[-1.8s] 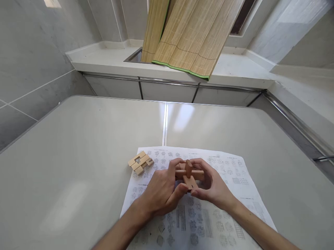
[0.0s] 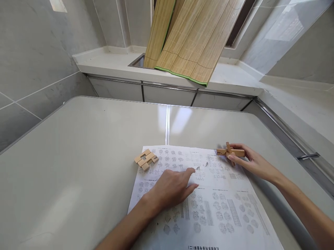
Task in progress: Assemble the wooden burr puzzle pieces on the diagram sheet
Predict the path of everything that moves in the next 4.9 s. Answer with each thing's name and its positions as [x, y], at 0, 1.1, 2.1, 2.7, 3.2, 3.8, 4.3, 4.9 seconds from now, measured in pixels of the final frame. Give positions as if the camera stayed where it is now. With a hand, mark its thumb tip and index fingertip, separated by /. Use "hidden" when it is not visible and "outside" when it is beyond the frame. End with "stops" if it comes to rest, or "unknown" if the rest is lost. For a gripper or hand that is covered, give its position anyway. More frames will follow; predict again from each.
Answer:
notched wooden block: [142, 156] [138, 159] [190, 154] [187, 159] [186, 155] [182, 153] [171, 144] [182, 153]
notched wooden block marked 2: [146, 160] hidden [196, 159] [200, 164] [203, 161] [202, 160] [188, 166] [186, 169]
notched wooden block marked 3: [150, 163] hidden [200, 165] [207, 165] [211, 163] [215, 160] [204, 171] [208, 176]
left hand: [195, 186]/[192, 174] [171, 163]/[169, 159] [198, 169]/[192, 150] [198, 172]/[193, 149] [195, 163]/[191, 148] [185, 151]/[192, 152] [178, 147]/[180, 147] [199, 167]/[191, 153]
right hand: [229, 155]/[228, 147] [203, 164]/[200, 164] [203, 160]/[189, 150] [199, 158]/[192, 163] [204, 154]/[195, 160] [204, 158]/[200, 168] [194, 170]/[194, 171] [192, 172]/[190, 171]

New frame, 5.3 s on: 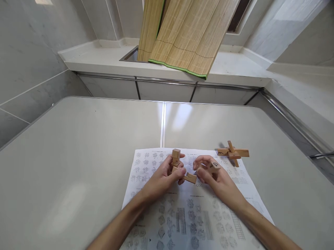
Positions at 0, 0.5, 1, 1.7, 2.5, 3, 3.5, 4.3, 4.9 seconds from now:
notched wooden block: [176, 158] [183, 165] [184, 167] [185, 165] [187, 169] [188, 169] [188, 174] [184, 166] [180, 158]
notched wooden block marked 2: [189, 178] [193, 186] [193, 189] [193, 189] [195, 189] [195, 188] [191, 188] [194, 184] [188, 172]
notched wooden block marked 3: [213, 167] [196, 172] [199, 168] [188, 171] [188, 170] [190, 167] [189, 167] [187, 163] [181, 158]
left hand: [187, 168]/[186, 158] [193, 176]/[194, 172] [197, 177]/[194, 179] [196, 179]/[189, 184] [199, 182]/[195, 179] [200, 181]/[197, 176] [203, 185]/[198, 170] [197, 176]/[182, 152] [177, 156]/[179, 152]
right hand: [198, 167]/[194, 164] [206, 163]/[192, 166] [198, 172]/[192, 170] [195, 175]/[192, 169] [196, 176]/[196, 174] [197, 174]/[197, 171] [194, 171]/[192, 161] [198, 166]/[192, 161] [192, 177]/[194, 161]

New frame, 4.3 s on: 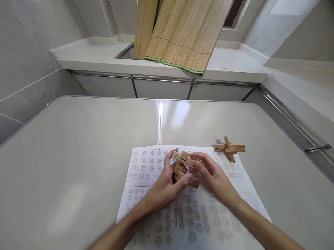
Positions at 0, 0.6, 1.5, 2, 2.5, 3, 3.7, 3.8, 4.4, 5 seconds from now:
notched wooden block: [181, 163] [177, 155] [179, 161] [181, 169] [183, 170] [182, 169] [181, 167] [181, 167] [184, 169] [186, 172]
notched wooden block marked 2: [190, 181] [184, 169] [188, 163] [188, 164] [191, 164] [191, 162] [194, 159] [196, 160] [192, 163] [191, 164]
notched wooden block marked 3: [184, 160] [177, 155] [176, 155] [178, 157] [177, 159] [177, 159] [179, 158] [179, 158] [178, 160] [178, 162]
left hand: [193, 172]/[178, 149] [173, 154]/[176, 149] [176, 154]/[182, 151] [179, 157]/[183, 154] [182, 162]/[185, 156] [181, 160]/[182, 155] [179, 158]/[181, 154] [179, 158]/[180, 154] [181, 162]/[181, 155] [183, 164]/[183, 159]
right hand: [194, 163]/[189, 158] [188, 174]/[190, 158] [192, 166]/[189, 159] [192, 167]/[181, 161] [195, 164]/[183, 160] [198, 160]/[188, 158] [197, 164]/[192, 165] [197, 164]/[194, 167] [192, 170]/[192, 162] [194, 171]/[192, 156]

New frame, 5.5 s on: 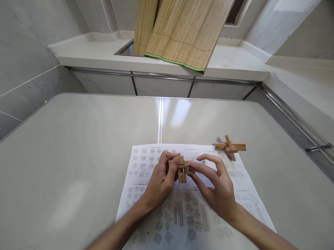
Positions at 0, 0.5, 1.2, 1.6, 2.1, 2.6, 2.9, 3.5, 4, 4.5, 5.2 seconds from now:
notched wooden block: [182, 173] [183, 174] [180, 175] [180, 174] [183, 175] [187, 168] [189, 176] [189, 175] [196, 150] [209, 145] [211, 144]
notched wooden block marked 2: [189, 169] [190, 169] [188, 170] [189, 177] [190, 172] [194, 173] [195, 174] [194, 174] [194, 150] [207, 146] [209, 145]
notched wooden block marked 3: [178, 162] [179, 163] [177, 163] [178, 164] [179, 166] [182, 168] [186, 169] [182, 171] [199, 147] [211, 144] [215, 143]
left hand: [177, 158]/[180, 162] [178, 160]/[181, 161] [175, 160]/[177, 160] [176, 162]/[177, 160] [179, 164]/[180, 160] [190, 177]/[187, 162] [198, 191]/[192, 160] [196, 192]/[193, 160] [185, 166]/[178, 146] [185, 165]/[180, 152] [183, 163]/[183, 165]
right hand: [196, 171]/[191, 161] [196, 173]/[191, 163] [192, 174]/[186, 167] [190, 175]/[186, 161] [192, 169]/[190, 158] [196, 171]/[191, 159] [199, 172]/[191, 159] [197, 166]/[190, 171] [203, 152]/[198, 167] [215, 144]/[214, 155] [185, 179]/[189, 187]

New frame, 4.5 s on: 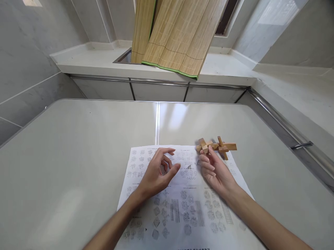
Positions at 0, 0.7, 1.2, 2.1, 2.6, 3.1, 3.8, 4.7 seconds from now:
left hand: [180, 164]/[176, 153] [179, 162]/[179, 164] [182, 167]/[183, 170] [181, 167]/[183, 170] [180, 168]/[183, 170] [181, 168]/[184, 170] [181, 168]/[184, 171] [178, 171]/[183, 173]
right hand: [207, 144]/[208, 155] [181, 177]/[185, 184] [179, 173]/[183, 181] [178, 178]/[183, 185] stops

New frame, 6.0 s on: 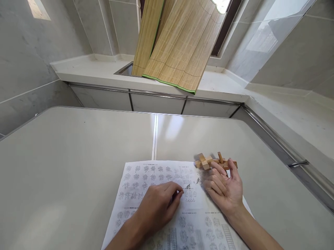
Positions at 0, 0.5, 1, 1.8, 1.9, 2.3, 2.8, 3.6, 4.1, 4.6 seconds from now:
large cross-shaped wooden puzzle: [223, 162] [224, 163] [224, 163] [225, 163] [224, 163] [229, 165] [228, 177] [203, 215] [182, 192] [183, 194]
left hand: [177, 194]/[182, 196] [178, 194]/[183, 196] [178, 195]/[182, 196] [178, 194]/[182, 197] [178, 195]/[183, 197] [178, 195]/[183, 197] [178, 195]/[183, 197] outside/[199, 190] [190, 221]/[179, 172] [191, 228]/[177, 172]
right hand: [228, 159]/[225, 176] [228, 158]/[226, 170] [226, 158]/[227, 172] [226, 158]/[227, 172] [226, 158]/[227, 172] [224, 161]/[229, 177] [204, 184]/[218, 199] [186, 226]/[194, 227] [188, 200]/[186, 192] [194, 194]/[189, 194]

